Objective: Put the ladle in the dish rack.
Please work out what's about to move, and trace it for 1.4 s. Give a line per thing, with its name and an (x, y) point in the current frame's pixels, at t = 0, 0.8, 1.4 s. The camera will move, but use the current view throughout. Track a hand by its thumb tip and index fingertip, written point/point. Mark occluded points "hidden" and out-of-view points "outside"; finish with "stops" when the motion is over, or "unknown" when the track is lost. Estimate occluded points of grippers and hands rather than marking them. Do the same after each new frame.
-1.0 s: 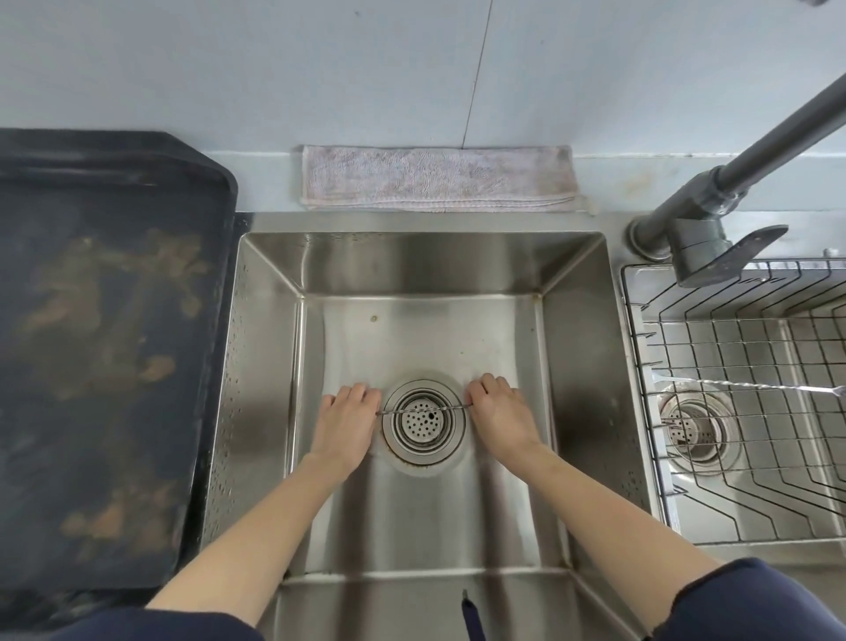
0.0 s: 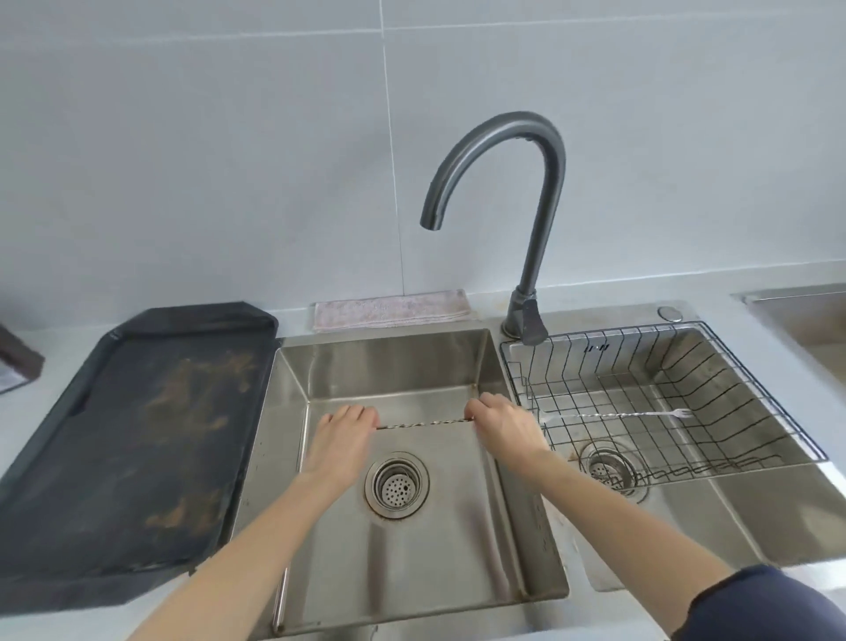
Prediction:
thin twisted-handle metal ladle: (423, 424) (608, 413) (624, 413)
left hand: (372, 419)/(379, 414) (561, 403)/(556, 402) (580, 419)/(580, 427)
right hand: (490, 412)/(474, 404) (671, 397)/(657, 393) (679, 415)/(666, 418)

